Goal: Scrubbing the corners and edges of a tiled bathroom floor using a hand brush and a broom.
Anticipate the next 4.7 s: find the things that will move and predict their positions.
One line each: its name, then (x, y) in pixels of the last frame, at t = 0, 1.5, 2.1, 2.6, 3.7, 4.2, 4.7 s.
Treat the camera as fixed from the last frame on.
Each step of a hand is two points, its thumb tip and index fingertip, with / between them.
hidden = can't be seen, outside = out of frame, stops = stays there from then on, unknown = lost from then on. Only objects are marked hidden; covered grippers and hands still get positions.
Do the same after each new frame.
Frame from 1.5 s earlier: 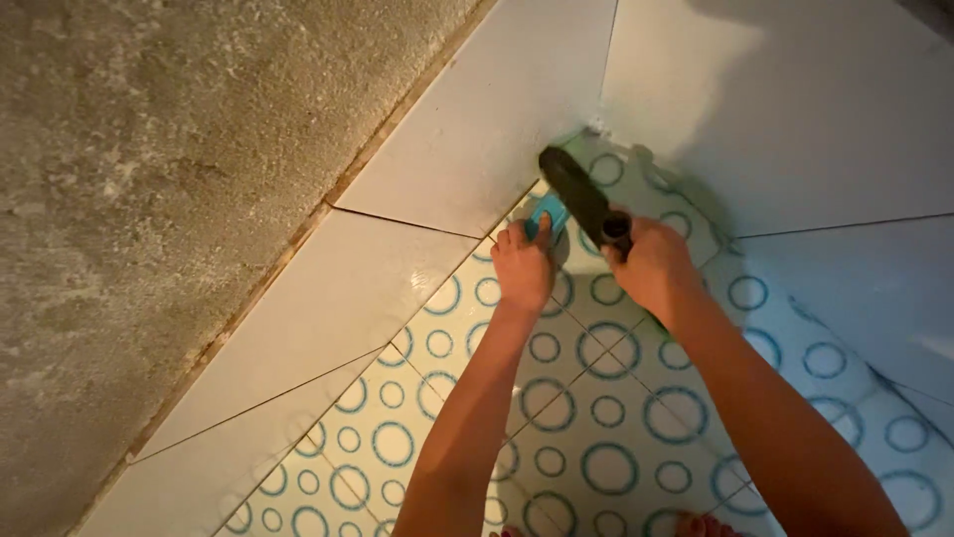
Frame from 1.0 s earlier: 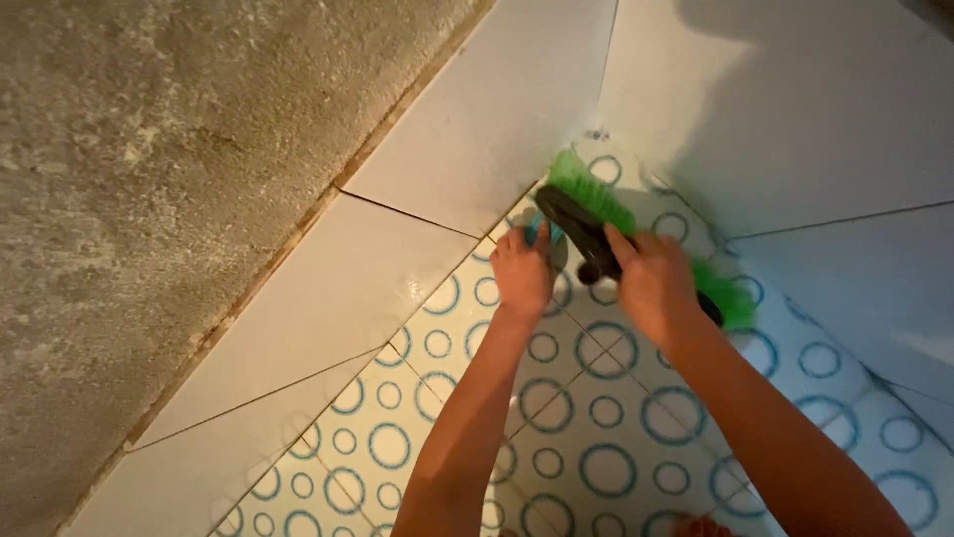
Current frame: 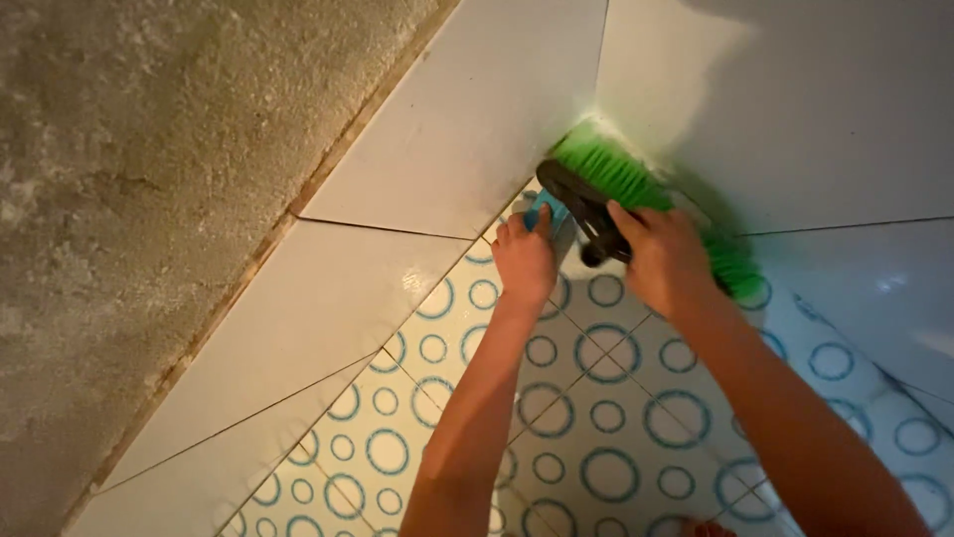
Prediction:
small blue scrub brush: (544, 213) (547, 201) (570, 239) (601, 264) (554, 260) (554, 250) (682, 326)
black broom head with green bristles: (637, 219) (659, 213) (680, 260) (687, 268) (662, 251) (711, 284) (825, 439)
left hand: (538, 237)/(543, 205) (556, 221)/(554, 194) (565, 272)/(568, 237) (600, 288)/(613, 257) (541, 291)/(531, 249) (551, 282)/(535, 237) (664, 338)/(679, 316)
right hand: (637, 263)/(619, 204) (653, 259)/(632, 199) (675, 304)/(668, 242) (667, 305)/(667, 242) (662, 292)/(637, 234) (693, 336)/(703, 266) (794, 485)/(823, 427)

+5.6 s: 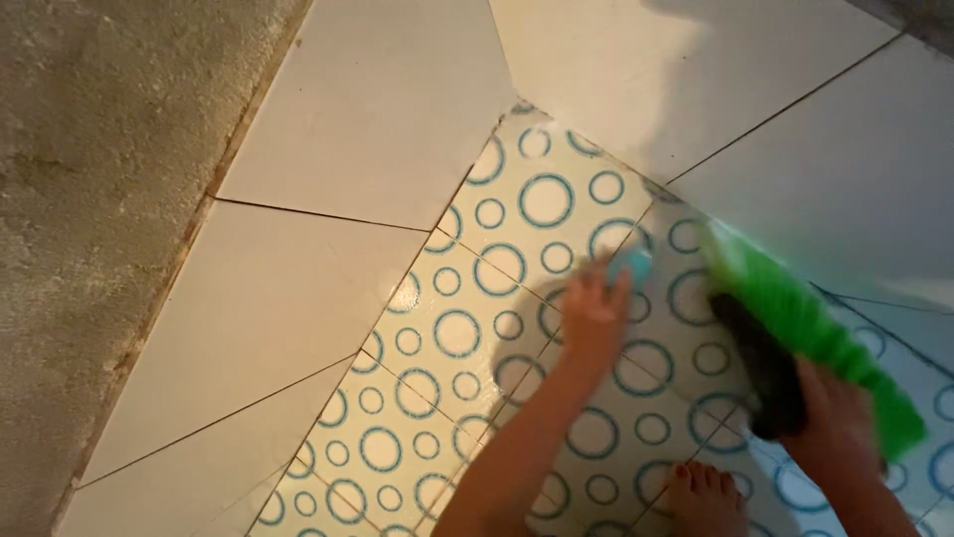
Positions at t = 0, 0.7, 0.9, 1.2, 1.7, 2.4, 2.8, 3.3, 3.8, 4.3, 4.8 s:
small blue scrub brush: (626, 270) (507, 236) (527, 243) (537, 212) (497, 143) (458, 242) (498, 197) (456, 262) (495, 192) (449, 255) (466, 242)
black broom head with green bristles: (794, 358) (609, 216) (628, 234) (670, 260) (590, 157) (567, 230) (570, 168) (541, 238) (585, 182) (544, 234) (577, 236)
left hand: (623, 291)/(626, 269) (525, 265)/(507, 232) (532, 269)/(518, 236) (533, 237)/(532, 206) (519, 172)/(505, 133) (478, 265)/(458, 235) (516, 222)/(498, 187) (488, 277)/(476, 262) (505, 222)/(495, 188) (472, 269)/(461, 244) (476, 271)/(465, 236)
right hand: (763, 424)/(793, 355) (597, 268)/(584, 207) (625, 284)/(609, 223) (659, 308)/(659, 238) (575, 193)/(575, 135) (575, 274)/(542, 221) (563, 216)/(556, 154) (547, 279)/(505, 228) (577, 219)/(575, 159) (558, 278)/(519, 227) (580, 269)/(557, 234)

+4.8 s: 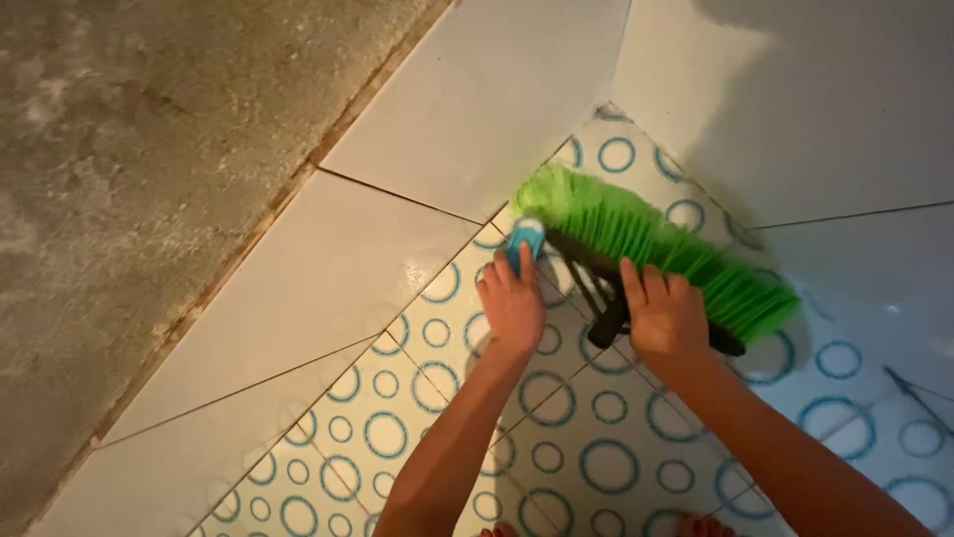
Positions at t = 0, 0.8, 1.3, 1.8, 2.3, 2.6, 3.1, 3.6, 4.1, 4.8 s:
small blue scrub brush: (522, 248) (503, 262) (542, 223) (683, 301) (673, 290) (670, 285) (812, 170) (897, 265) (818, 280) (863, 308)
black broom head with green bristles: (648, 268) (653, 255) (666, 229) (829, 386) (882, 253) (807, 297) outside outside outside outside
left hand: (526, 280)/(523, 242) (512, 295)/(505, 256) (545, 252)/(543, 214) (663, 324)/(678, 290) (663, 323)/(676, 286) (665, 323)/(675, 284) (830, 234)/(773, 166) (921, 327)/(867, 253) (854, 328)/(806, 272) (903, 363)/(838, 286)
right hand: (644, 304)/(627, 262) (639, 287)/(617, 242) (651, 265)/(638, 210) (802, 452)/(842, 378) (867, 352)/(910, 287) (790, 344)/(791, 286) outside outside outside outside

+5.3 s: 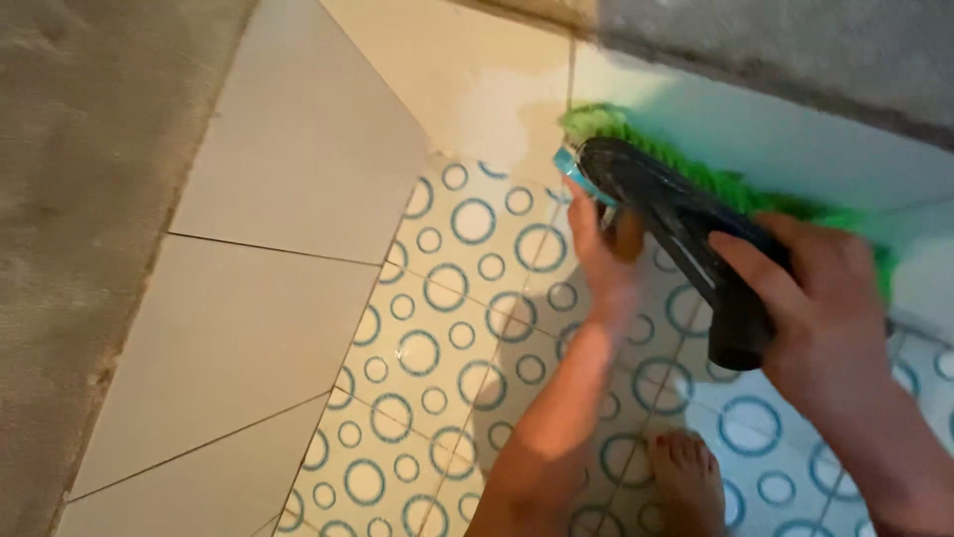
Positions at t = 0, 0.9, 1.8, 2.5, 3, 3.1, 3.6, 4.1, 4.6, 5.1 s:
small blue scrub brush: (583, 175) (345, 46) (625, 148) (716, 193) (785, 220) (766, 214) (771, 208) (723, 236) (673, 213) (688, 205)
black broom head with green bristles: (723, 216) (451, 75) (829, 250) outside outside outside outside (936, 312) (890, 273) (943, 276)
left hand: (629, 204)/(563, 167) (416, 96)/(335, 58) (665, 202)/(602, 149) (759, 238)/(681, 188) (817, 262)/(726, 208) (810, 264)/(738, 217) (819, 267)/(755, 216) (771, 273)/(698, 236) (715, 240)/(653, 216) (747, 240)/(676, 211)
right hand: (742, 292)/(727, 241) (507, 175)/(473, 115) (846, 386)/(870, 308) outside outside outside outside outside (946, 349)/(919, 296) outside

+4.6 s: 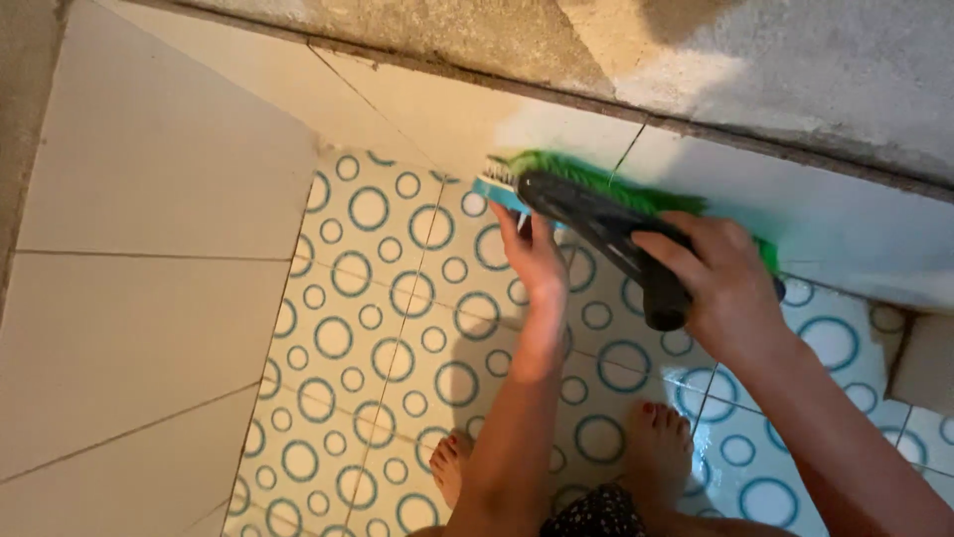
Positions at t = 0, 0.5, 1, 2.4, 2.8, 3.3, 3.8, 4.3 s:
small blue scrub brush: (504, 189) (497, 182) (636, 220) (716, 265) (732, 269) (752, 274) (770, 279) (685, 252)
black broom head with green bristles: (638, 224) (647, 223) (862, 318) outside outside outside outside outside
left hand: (539, 210)/(491, 193) (550, 208)/(492, 188) (677, 262)/(611, 214) (794, 293)/(762, 252) (786, 286)/(776, 259) (774, 281)/(774, 268) (798, 308)/(752, 249) (719, 277)/(678, 249)
right hand: (690, 285)/(651, 242) (693, 288)/(677, 240) (895, 385)/(887, 332) outside outside outside outside outside

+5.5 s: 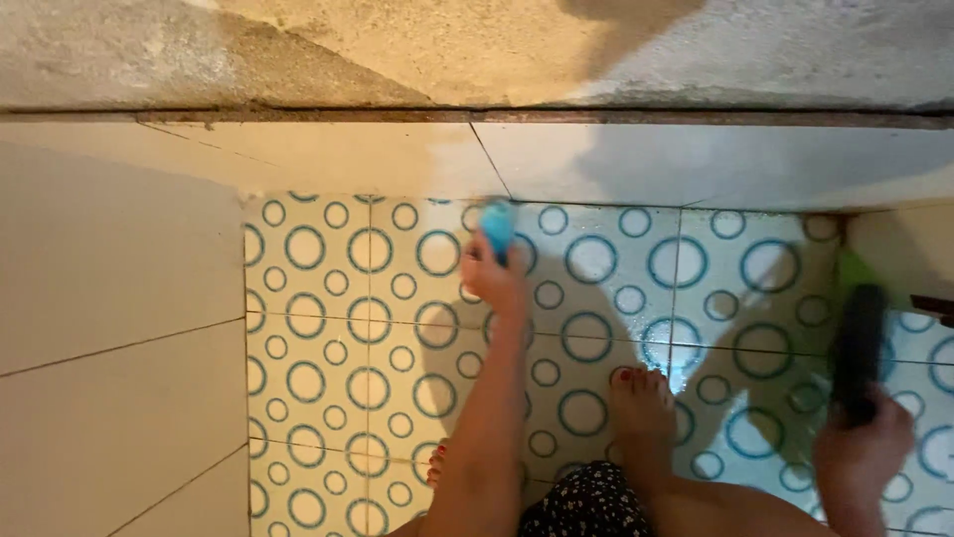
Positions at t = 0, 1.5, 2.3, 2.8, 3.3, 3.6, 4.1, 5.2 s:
small blue scrub brush: (496, 231) (531, 245) (525, 252) (562, 249) (614, 276) (536, 242) (553, 245) (649, 262)
black broom head with green bristles: (857, 358) (648, 300) (783, 342) (749, 326) (695, 302) (809, 346) (769, 314) (884, 335)
left hand: (518, 247)/(480, 228) (528, 273)/(527, 241) (536, 279)/(535, 243) (560, 278)/(572, 251) (612, 295)/(633, 271) (539, 270)/(547, 237) (556, 272)/(566, 240) (652, 287)/(657, 251)
right hand: (825, 400)/(841, 384) (628, 354)/(615, 302) (757, 385)/(778, 337) (727, 365)/(726, 310) (686, 330)/(688, 280) (750, 368)/(772, 316) (730, 351)/(743, 300) (829, 378)/(878, 329)

